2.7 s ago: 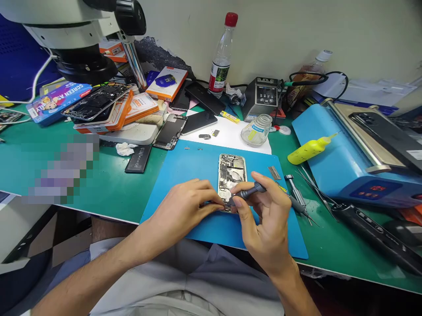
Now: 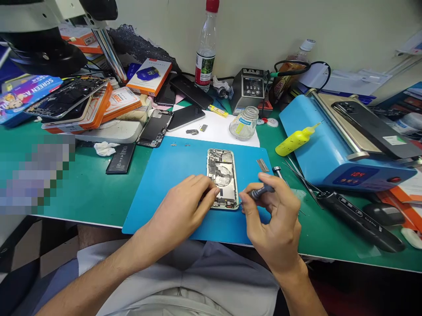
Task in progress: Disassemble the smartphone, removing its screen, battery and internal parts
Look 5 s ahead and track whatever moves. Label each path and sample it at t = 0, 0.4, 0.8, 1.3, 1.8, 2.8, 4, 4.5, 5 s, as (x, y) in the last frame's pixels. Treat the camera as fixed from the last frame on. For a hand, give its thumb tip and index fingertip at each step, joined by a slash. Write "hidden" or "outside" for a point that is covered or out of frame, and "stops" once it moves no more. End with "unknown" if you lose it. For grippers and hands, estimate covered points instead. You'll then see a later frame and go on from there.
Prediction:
slim blue-silver screwdriver: (260, 191) (256, 197) (272, 191) (280, 189) (275, 187) (272, 182) (226, 165) (226, 164) (212, 171)
left hand: (216, 188)/(213, 200) (220, 198)/(215, 204) (231, 204)/(232, 205) (196, 178)/(198, 178) (178, 171)/(185, 169) (181, 171)/(184, 171) (188, 186)/(194, 185) stops
right hand: (241, 197)/(262, 175) (248, 203)/(256, 176) (251, 194)/(278, 172) (267, 188)/(295, 169) (265, 184)/(285, 165) (255, 179)/(283, 158) (216, 169)/(227, 144) (215, 170)/(227, 144) (205, 177)/(203, 153)

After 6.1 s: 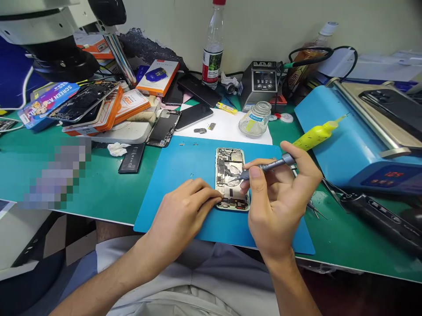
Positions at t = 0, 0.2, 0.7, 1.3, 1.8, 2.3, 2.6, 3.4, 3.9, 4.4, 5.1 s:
slim blue-silver screwdriver: (264, 169) (256, 171) (270, 168) (244, 168) (243, 166) (239, 167) (226, 170) (283, 166) (291, 190) hidden hidden
dark gray screwdriver: (300, 196) (300, 196) (300, 196) (300, 196) (300, 196) (300, 196) (300, 196) hidden hidden (245, 174) (238, 180)
left hand: (217, 196)/(221, 198) (215, 195)/(219, 195) (209, 190)/(214, 195) (208, 186)/(213, 190) (208, 188)/(214, 189) (209, 187)/(214, 190) (208, 187)/(214, 190) (212, 191)/(211, 196) (210, 187)/(207, 195) stops
right hand: (252, 168)/(278, 145) (247, 172)/(269, 147) (261, 167)/(285, 143) (233, 169)/(247, 147) (233, 168)/(248, 147) (229, 171)/(242, 148) (222, 179)/(223, 147) (276, 166)/(302, 139) (304, 177)/(306, 183) (246, 173)/(270, 141) (237, 185)/(241, 160)

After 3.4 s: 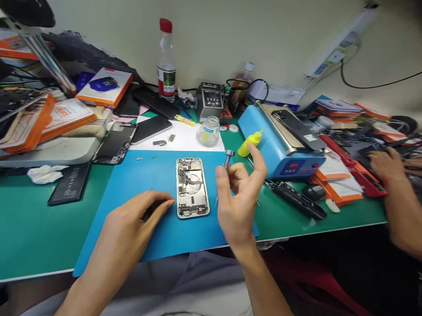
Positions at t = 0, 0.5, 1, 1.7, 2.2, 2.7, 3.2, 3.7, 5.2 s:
slim blue-silver screwdriver: (225, 169) (239, 186) hidden hidden hidden hidden hidden hidden hidden
dark gray screwdriver: hidden hidden (201, 180) (197, 187) (198, 187) (194, 192) (194, 192) (197, 190) (204, 188)
left hand: (172, 201)/(172, 205) (169, 197)/(168, 205) (166, 197)/(166, 206) (166, 197)/(167, 207) (166, 197)/(166, 207) (166, 196)/(166, 206) (169, 198)/(169, 205) (174, 199)/(174, 202) (176, 195)/(179, 199)
right hand: (220, 169)/(235, 146) (246, 173)/(249, 177) (198, 179)/(212, 150) (193, 190)/(191, 168) (193, 190)/(192, 167) (189, 196)/(182, 174) (192, 198)/(181, 173) (194, 197)/(189, 169) (186, 189)/(189, 197)

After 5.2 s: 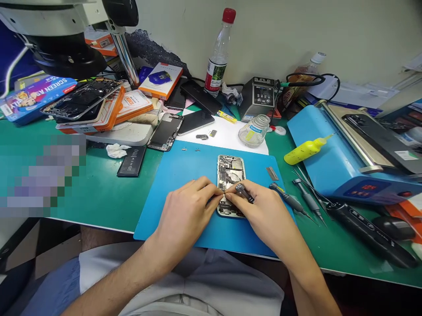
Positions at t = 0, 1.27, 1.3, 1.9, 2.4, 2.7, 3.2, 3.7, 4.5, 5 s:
opened smartphone chassis: (231, 184) (239, 191) (239, 191) (233, 186) (226, 187) (227, 185) (245, 191) (242, 193) (244, 197) (240, 197)
dark gray screwdriver: (243, 192) (285, 194) (285, 194) (285, 194) (285, 194) (285, 194) (285, 194) hidden hidden hidden
metal tweezers: (312, 187) (312, 187) (312, 187) (305, 175) (345, 150) (336, 185) (338, 170) (225, 156) (219, 160) (211, 159)
left hand: (217, 194)/(219, 198) (220, 216)/(215, 216) (220, 218)/(217, 218) (243, 230)/(252, 234) (227, 219)/(232, 222) (227, 210)/(231, 212) (225, 214)/(232, 213) (238, 227)/(237, 218) (242, 224)/(239, 221) (239, 221)/(238, 211)
right hand: (229, 190)/(229, 198) (334, 197)/(326, 201) (331, 198)/(323, 201) (314, 178)/(316, 188) (336, 154)/(333, 153) (343, 157)/(374, 153) (300, 161)/(291, 150) (207, 155)/(223, 168) (204, 164)/(217, 173) (202, 168)/(218, 176)

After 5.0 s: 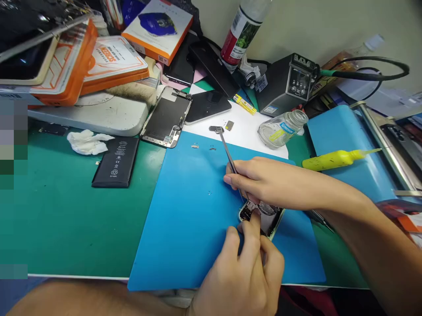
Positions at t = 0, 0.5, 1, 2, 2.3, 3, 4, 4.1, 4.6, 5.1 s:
opened smartphone chassis: (264, 215) (262, 215) (261, 213) (259, 213) (259, 208) (262, 207) (265, 202) stops
metal tweezers: (232, 165) (214, 166) (219, 163) (222, 164) (233, 160) (306, 232) (290, 231) (290, 235) (282, 248) (283, 244)
left hand: (267, 251)/(260, 234) (255, 254)/(255, 226) (259, 256)/(254, 230) (262, 255)/(253, 230) (260, 254)/(253, 231) (265, 267)/(269, 265) (257, 253)/(262, 261) (255, 254)/(261, 263) (253, 254)/(260, 252) (257, 257)/(264, 252)
right hand: (221, 178)/(240, 190) (222, 186)/(230, 194) (218, 180)/(229, 192) (222, 180)/(227, 181) (228, 170)/(234, 178) (269, 214)/(273, 214) (273, 219)/(263, 223) (273, 219)/(261, 222) (279, 234)/(261, 224) (274, 232)/(258, 222)

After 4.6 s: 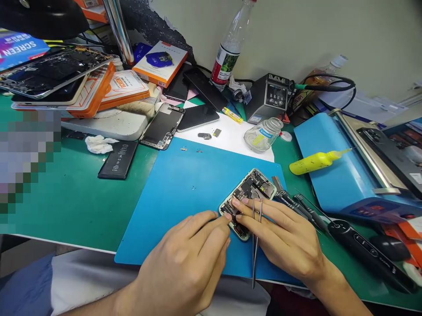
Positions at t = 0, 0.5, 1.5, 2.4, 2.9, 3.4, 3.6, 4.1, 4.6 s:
metal tweezers: (256, 237) (256, 232) (245, 213) (266, 220) (192, 170) (293, 209) (344, 245) (348, 243) (340, 239)
small metal phone part: hidden hidden (233, 201) (236, 206) (179, 165) (187, 165) stops
left hand: (224, 236)/(232, 236) (226, 238)/(234, 235) (223, 234)/(229, 238) (228, 242)/(232, 243) (143, 155)/(147, 157) (179, 156)/(180, 157) (183, 156)/(185, 159) (183, 151)/(193, 157) (188, 154)/(190, 159)
right hand: (254, 225)/(238, 215) (248, 221)/(235, 213) (243, 226)/(233, 215) (264, 216)/(244, 214) (190, 157)/(177, 163) (278, 196)/(268, 190) (312, 221)/(305, 213) (323, 220)/(325, 217) (319, 221)/(318, 215)

